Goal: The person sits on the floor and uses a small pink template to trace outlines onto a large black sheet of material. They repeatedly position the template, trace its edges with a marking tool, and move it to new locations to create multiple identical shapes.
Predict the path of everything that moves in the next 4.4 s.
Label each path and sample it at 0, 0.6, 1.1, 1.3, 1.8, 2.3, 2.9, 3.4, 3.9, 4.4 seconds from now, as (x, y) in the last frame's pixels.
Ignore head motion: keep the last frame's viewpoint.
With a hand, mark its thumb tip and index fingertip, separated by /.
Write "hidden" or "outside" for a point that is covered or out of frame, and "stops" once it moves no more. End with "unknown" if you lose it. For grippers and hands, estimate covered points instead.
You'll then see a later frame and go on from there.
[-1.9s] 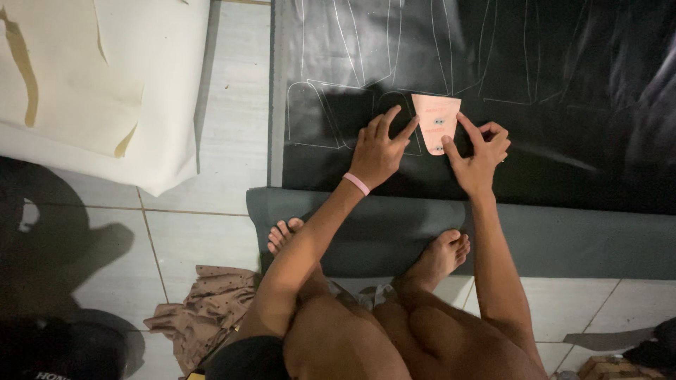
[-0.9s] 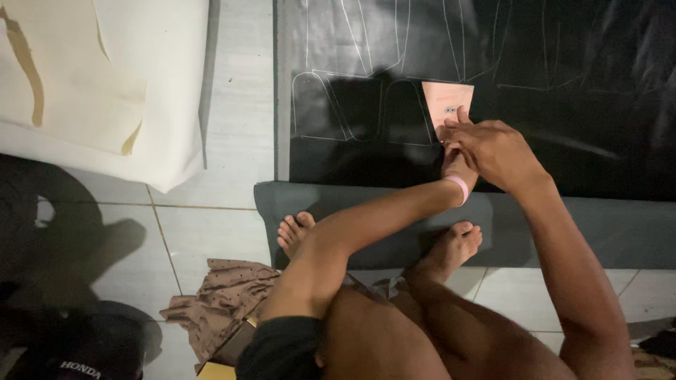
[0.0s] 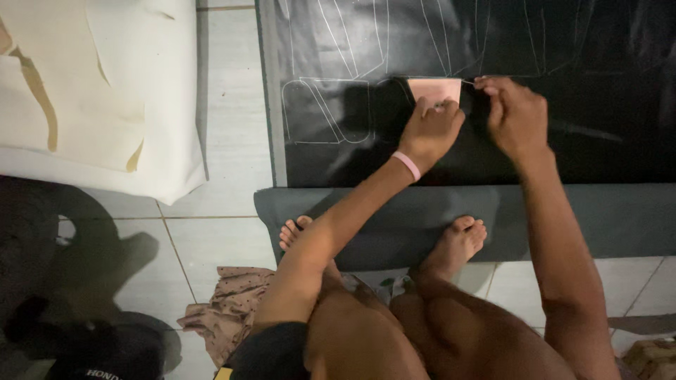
small pink rounded template: (436, 101) (438, 105) (437, 105) (437, 105) (436, 103) (411, 77) (509, 112) stops
thin marking pen: (472, 82) (456, 139) (450, 133) (457, 106) (448, 102) hidden hidden hidden hidden hidden
left hand: (449, 123)/(450, 117) (440, 126)/(455, 90) (436, 124)/(453, 75) (432, 131)/(449, 76) (431, 127)/(448, 75) (410, 76)/(380, 64) (413, 132)/(425, 100) (383, 139)/(412, 122) outside outside
right hand: (493, 95)/(483, 90) (475, 145)/(466, 141) (469, 136)/(461, 134) (478, 110)/(469, 108) (470, 107)/(458, 100) (557, 160)/(543, 156) (508, 268)/(508, 266) (509, 252)/(509, 251) (649, 169)/(646, 171) outside

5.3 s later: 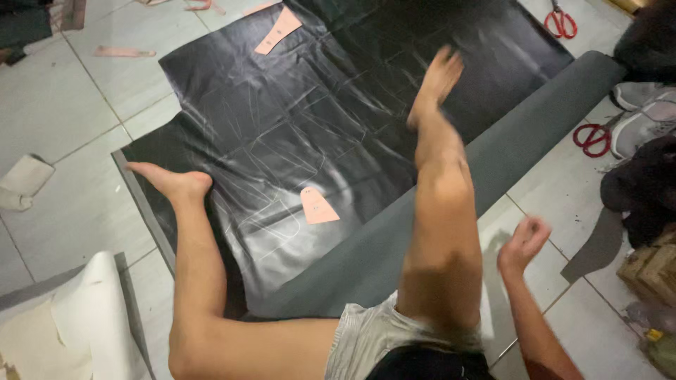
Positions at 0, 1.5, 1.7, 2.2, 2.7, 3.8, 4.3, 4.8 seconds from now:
left hand: (157, 202)/(162, 211) (298, 237)/(294, 222) (295, 237)/(294, 221) (295, 237)/(295, 222) (304, 232)/(293, 222) (327, 230)/(329, 211) (314, 224)/(316, 223) (308, 231)/(310, 227)
right hand: (526, 218)/(529, 216) (328, 228)/(322, 208) (327, 228)/(322, 209) (327, 228)/(321, 208) (321, 226)/(315, 206) (308, 210)/(301, 214) (345, 213)/(334, 212) (341, 214)/(331, 213)

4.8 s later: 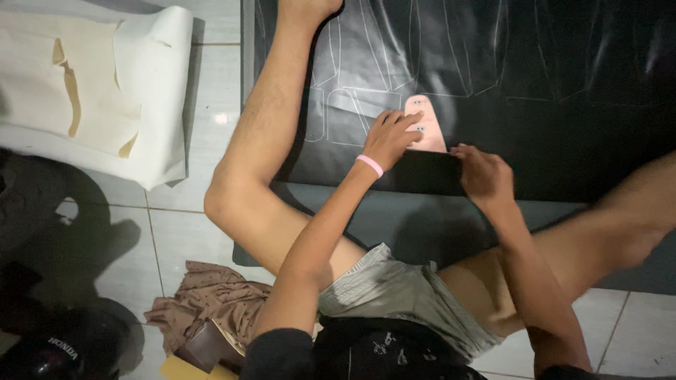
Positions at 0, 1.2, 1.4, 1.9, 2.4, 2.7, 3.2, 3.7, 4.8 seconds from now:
small pink rounded template: (424, 126) (421, 123) (428, 124) (447, 115) (458, 120) stops
thin marking pen: (452, 153) (451, 116) (451, 110) hidden hidden hidden (531, 163) (531, 163) hidden
left hand: (408, 141)/(415, 140) (411, 139)/(422, 131) (420, 135)/(429, 118) (444, 125)/(441, 129) (426, 141)/(436, 121) (427, 142)/(437, 120) (428, 144)/(437, 122) (467, 143)/(467, 120) (483, 140)/(474, 128)
right hand: (462, 158)/(455, 149) (438, 108)/(425, 94) (461, 113)/(452, 101) (505, 143)/(511, 137) (465, 151)/(483, 124) (466, 151)/(480, 126) (465, 153)/(480, 128) (485, 144)/(495, 121) (479, 109)/(469, 98)

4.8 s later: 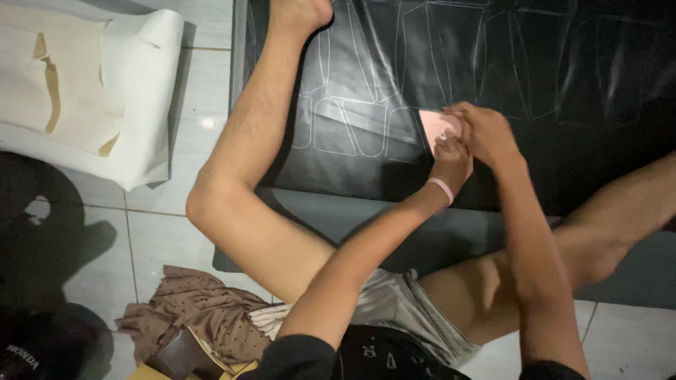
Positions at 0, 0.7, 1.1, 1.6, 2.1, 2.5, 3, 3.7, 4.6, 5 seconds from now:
small pink rounded template: (440, 132) (439, 137) (438, 137) (437, 137) (435, 136) (423, 127) (473, 149) stops
thin marking pen: hidden (458, 166) (455, 167) (451, 160) (453, 136) hidden hidden hidden hidden hidden
left hand: (464, 152)/(455, 140) (436, 157)/(439, 148) (437, 160)/(447, 136) (435, 162)/(450, 116) (433, 160)/(451, 112) (429, 134)/(421, 106) (444, 157)/(447, 134) (441, 159)/(458, 140) (466, 165)/(481, 150) (465, 162)/(485, 143)
right hand: (459, 122)/(450, 111) (472, 173)/(464, 162) (468, 173)/(461, 164) (469, 160)/(461, 157) (466, 141)/(458, 138) (528, 151)/(514, 151) (471, 170)/(492, 142) (475, 165)/(491, 140) (524, 138)/(527, 132) (483, 171)/(475, 164)

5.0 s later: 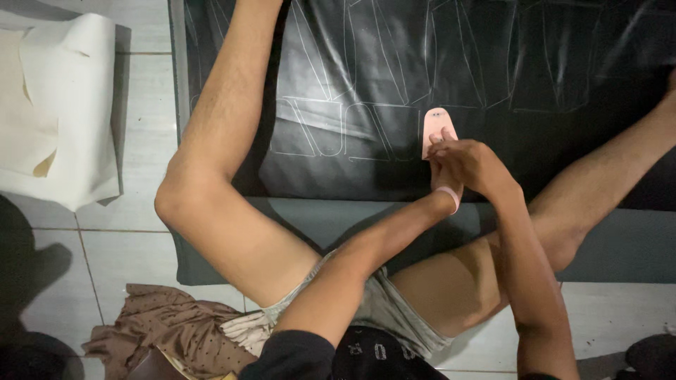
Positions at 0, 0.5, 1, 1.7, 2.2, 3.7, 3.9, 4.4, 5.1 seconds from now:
small pink rounded template: (438, 135) (437, 135) (438, 139) (436, 137) (432, 135) (478, 122) (489, 124) stops
thin marking pen: hidden (441, 109) (451, 166) (450, 141) (448, 128) hidden hidden hidden hidden
left hand: (432, 151)/(450, 130) (447, 158)/(456, 146) (430, 150)/(439, 149) (412, 156)/(436, 149) (412, 156)/(434, 148) (434, 221)/(442, 208) (465, 22)/outside outside (298, 254)/(288, 239)
right hand: (446, 159)/(438, 153) (457, 117)/(446, 109) (466, 183)/(457, 172) (469, 143)/(460, 142) (465, 122)/(455, 123) (481, 148)/(517, 119) (494, 148)/(539, 125) (446, 180)/(470, 165) (444, 176)/(464, 162)

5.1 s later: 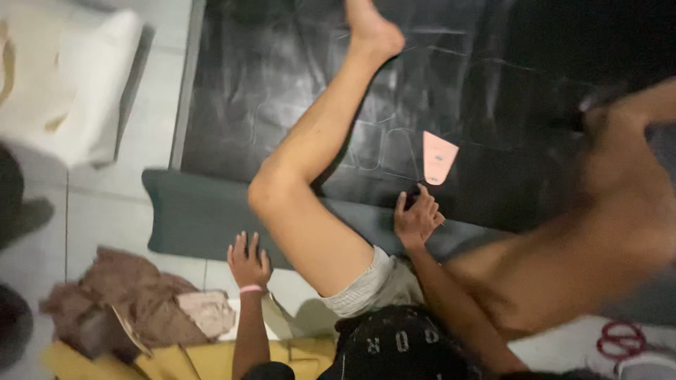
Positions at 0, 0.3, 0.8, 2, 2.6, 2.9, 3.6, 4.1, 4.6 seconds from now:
small pink rounded template: (438, 157) (438, 156) (429, 155) (428, 156) (423, 155) (425, 154) (431, 158) stops
thin marking pen: hidden hidden hidden hidden hidden hidden (431, 186) (439, 180) (440, 159)
left hand: (263, 249)/(255, 233) (237, 235)/(239, 234) (406, 163)/(407, 148) (427, 176)/(433, 161) (439, 179)/(438, 163) (443, 172)/(438, 160) (423, 177)/(432, 163) (423, 180)/(436, 144) (422, 180)/(439, 141)
right hand: (403, 196)/(421, 186) (434, 177)/(458, 166) (431, 176)/(445, 155) (485, 150)/(483, 147) (427, 157)/(424, 141) (438, 150)/(432, 136) (450, 196)/(440, 186) (455, 186)/(449, 180) (455, 164)/(445, 161)

